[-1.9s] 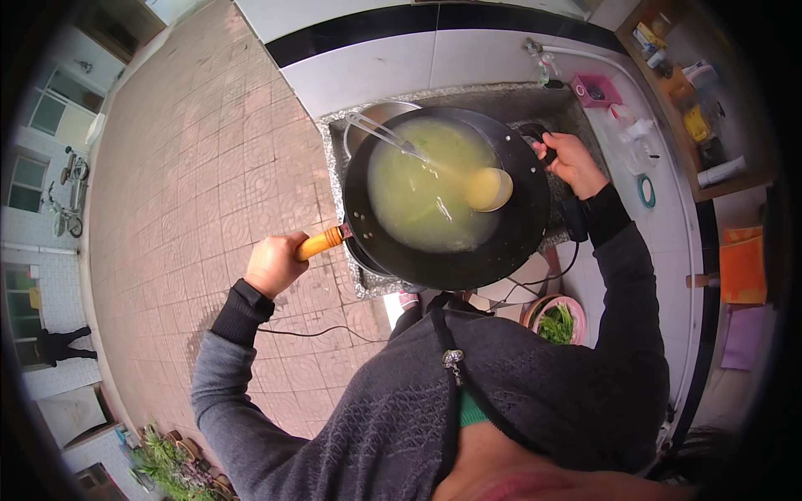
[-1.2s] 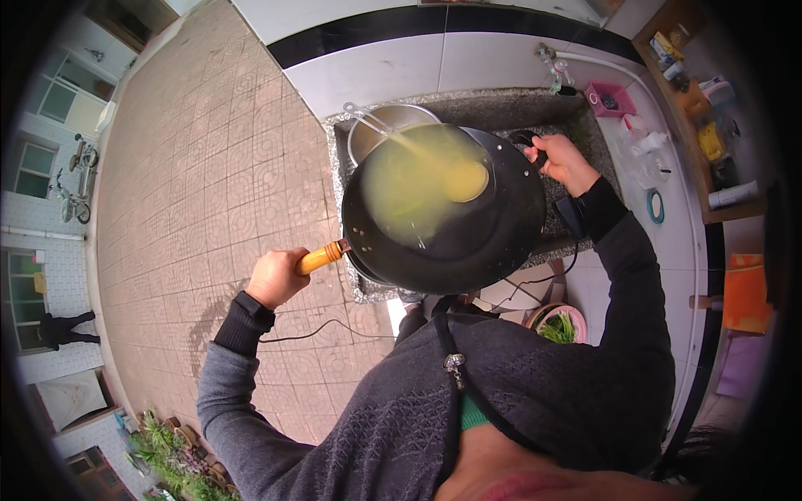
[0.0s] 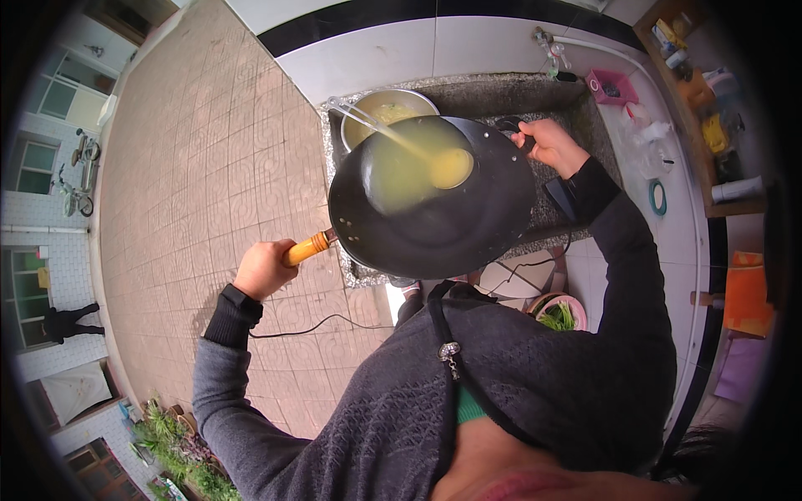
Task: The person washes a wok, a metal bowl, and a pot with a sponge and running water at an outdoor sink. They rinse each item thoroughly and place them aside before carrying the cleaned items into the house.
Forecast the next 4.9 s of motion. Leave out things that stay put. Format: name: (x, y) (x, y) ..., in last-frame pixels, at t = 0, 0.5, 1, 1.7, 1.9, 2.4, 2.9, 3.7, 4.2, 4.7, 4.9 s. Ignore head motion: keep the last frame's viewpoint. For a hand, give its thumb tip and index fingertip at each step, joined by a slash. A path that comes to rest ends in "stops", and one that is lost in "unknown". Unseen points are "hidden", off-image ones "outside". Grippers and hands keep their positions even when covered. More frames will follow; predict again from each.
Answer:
black wok with wooden handle: (431, 198) (430, 211) (420, 246) (382, 290) (370, 293) (349, 286) (339, 281) stops
metal ladle: (412, 147) (412, 147) (412, 147) (412, 147) (412, 147) (412, 147) (412, 147) (394, 255) (382, 202) (372, 204) (389, 209)
left hand: (293, 266)/(292, 255) (339, 334)/(324, 323) (403, 390)/(401, 374) (398, 402)/(392, 400) (386, 402)/(380, 400) (374, 398)/(363, 396) (366, 397)/(357, 392) (355, 390)/(345, 388) (353, 391)/(343, 387) (361, 390)/(351, 387) (363, 390)/(352, 388)
right hand: (521, 124)/(514, 125) (495, 110)/(493, 114) (433, 111)/(426, 116) (365, 157)/(365, 165) (357, 170)/(355, 176) (336, 174)/(333, 177) (326, 173)/(326, 174) (420, 302)/(388, 317) (420, 200)/(397, 183) (382, 165)/(380, 164) (415, 173)/(414, 172)

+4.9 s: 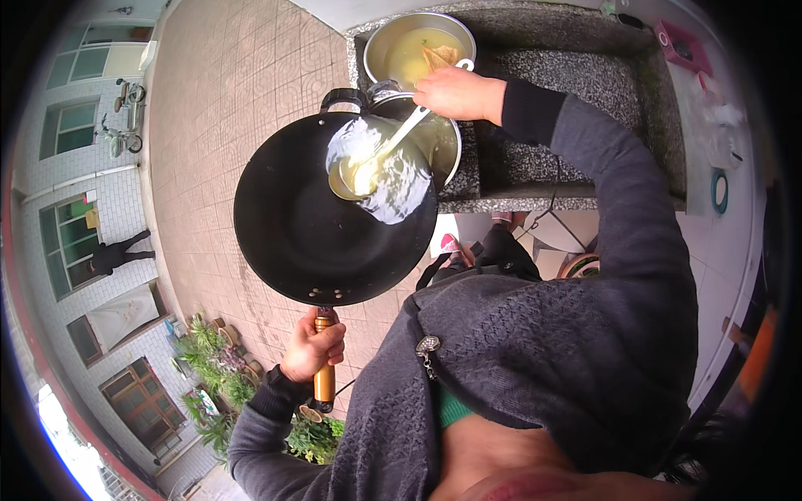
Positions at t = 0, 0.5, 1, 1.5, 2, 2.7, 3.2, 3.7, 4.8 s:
black wok with wooden handle: (336, 209) (330, 214) (319, 240) (317, 235) (319, 228) (378, 192) (571, 138) (604, 108) (589, 100)
metal ladle: (391, 143) (425, 150) (446, 129) (428, 149) stops
tan loofah sponge: (440, 58) (440, 58) (440, 58) (440, 58) (431, 65) (484, 31) (642, 91) (624, 94) (595, 94)
left hand: (342, 328)/(333, 324) (347, 333)/(339, 329) (355, 343)/(349, 341) (360, 342)/(354, 341) (396, 339)/(390, 335) (430, 317)/(423, 317) (540, 273)/(535, 266) (581, 194)/(576, 186) (576, 159)/(569, 155)
right hand: (434, 103)/(433, 102) (501, 131)/(495, 121) (499, 115)/(502, 116) (466, 77)/(466, 73) (441, 70)/(434, 62) (492, 19)/(502, 27) (644, 78)/(650, 90) (624, 94)/(631, 97) (600, 108)/(594, 96)

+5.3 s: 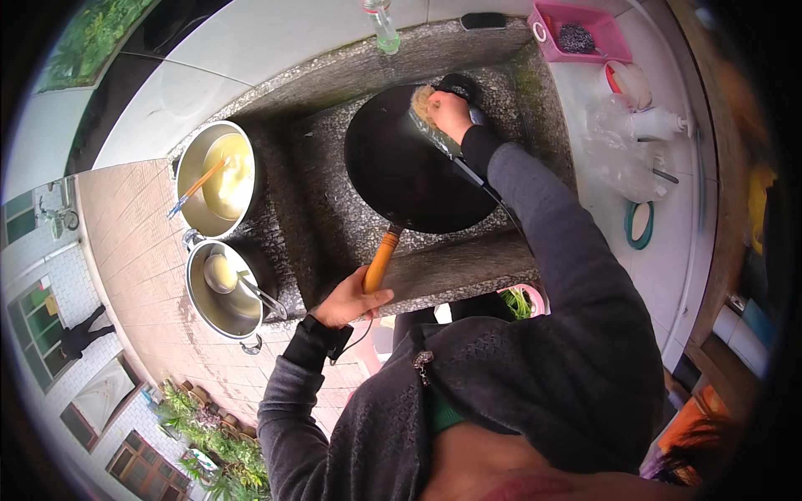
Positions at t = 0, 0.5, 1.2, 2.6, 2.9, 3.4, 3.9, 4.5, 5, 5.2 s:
black wok with wooden handle: (421, 159) (420, 158) (426, 159) (423, 158) (424, 157) (419, 158) (424, 160) (429, 159) (408, 160) (389, 160)
tan loofah sponge: (424, 105) (443, 174) (479, 151) (445, 141) (461, 131) (386, 190) (453, 213) (460, 199) (463, 168) (474, 150)
left hand: (393, 292)/(384, 279) (385, 281)/(371, 269) (386, 285)/(373, 275) (388, 284)/(374, 274) (385, 284)/(372, 272) (393, 286)/(379, 274) (403, 269)/(402, 271) (406, 284)/(402, 276) (391, 295)/(381, 288) (373, 306)/(362, 297)
right hand: (427, 106)/(427, 101) (444, 171)/(442, 169) (488, 160)/(479, 156) (456, 146)/(448, 142) (475, 129)/(468, 127) (403, 190)/(401, 191) (479, 207)/(469, 207) (468, 200)/(457, 188) (478, 172)/(467, 137) (482, 153)/(480, 131)

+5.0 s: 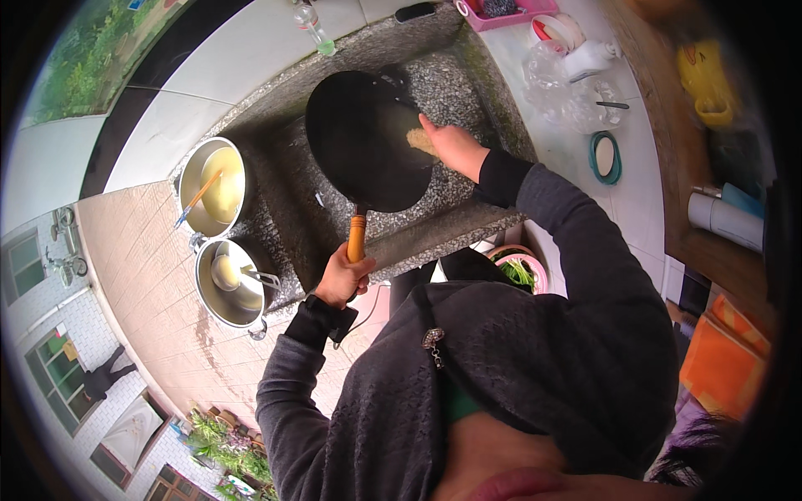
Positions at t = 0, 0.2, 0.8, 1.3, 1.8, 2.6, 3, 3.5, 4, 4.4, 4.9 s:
tan loofah sponge: (421, 140) (426, 122) (410, 134) (410, 134) (418, 129) (357, 105) (422, 118) (398, 189) (403, 125) (381, 124) (396, 105)
metal tap lever: (305, 15) (305, 15) (305, 15) (307, 14) (329, 19) stops
left hand: (374, 262)/(365, 257) (361, 276)/(351, 270) (379, 270)/(371, 260) (382, 252)/(373, 242) (371, 247)/(367, 240) stops
right hand: (439, 144)/(424, 115) (439, 126)/(434, 108) (326, 33)/(339, 2) (325, 24)/(307, 7) (428, 146)/(419, 132) (388, 126)/(371, 114) (447, 129)/(428, 128) (423, 195)/(410, 190) (428, 135)/(421, 129) (402, 120)/(400, 116) (418, 112)/(408, 101)

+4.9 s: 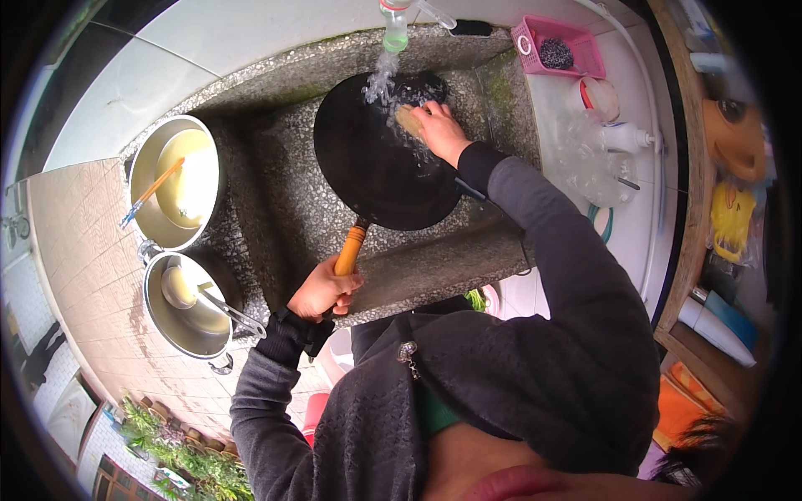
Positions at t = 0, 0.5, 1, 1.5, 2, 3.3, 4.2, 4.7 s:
black wok with wooden handle: (390, 152) (386, 152) (388, 155) (395, 157) (395, 152) (386, 164) (264, 286) (182, 455)
tan loofah sponge: (409, 121) (363, 90) (410, 114) (413, 212) (424, 127) (404, 151) (474, 74) (399, 67)
metal tap lever: (436, 14) (436, 14) (436, 14) (436, 14) (436, 14) (436, 14) (427, 9) outside
left hand: (364, 284)/(354, 274) (363, 282)/(353, 273) (364, 286)/(356, 274) (368, 284)/(360, 273) (366, 284)/(357, 273) (364, 305)/(352, 293) (346, 448)/(328, 439) outside/(307, 496)
right hand: (423, 130)/(415, 116) (373, 124)/(359, 100) (430, 133)/(411, 123) (422, 224)/(411, 216) (438, 150)/(423, 136) (401, 148)/(394, 149) outside (403, 1)/outside

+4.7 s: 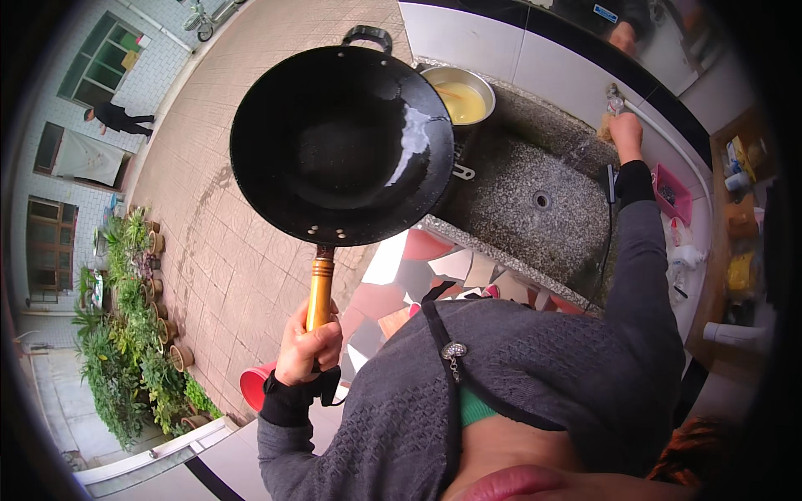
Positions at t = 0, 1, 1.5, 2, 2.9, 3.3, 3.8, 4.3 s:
black wok with wooden handle: (341, 145) (265, 220) (281, 191) (287, 193) (293, 201) stops
tan loofah sponge: (606, 128) (521, 230) hidden hidden hidden (482, 209) (462, 205) (495, 161)
left hand: (335, 326)/(332, 312) (269, 252)/(268, 255) (283, 215)/(282, 218) (291, 224)/(293, 225) (308, 235)/(305, 233) (314, 187)/(319, 184) (387, 174)/(393, 189) (382, 189)/(390, 195)
right hand: (612, 117)/(619, 121) (528, 221)/(534, 213) (578, 249)/(586, 255) (586, 235)/(599, 234) (544, 244)/(557, 237) (483, 212)/(493, 207) (472, 204)/(479, 198) (504, 154)/(503, 154)

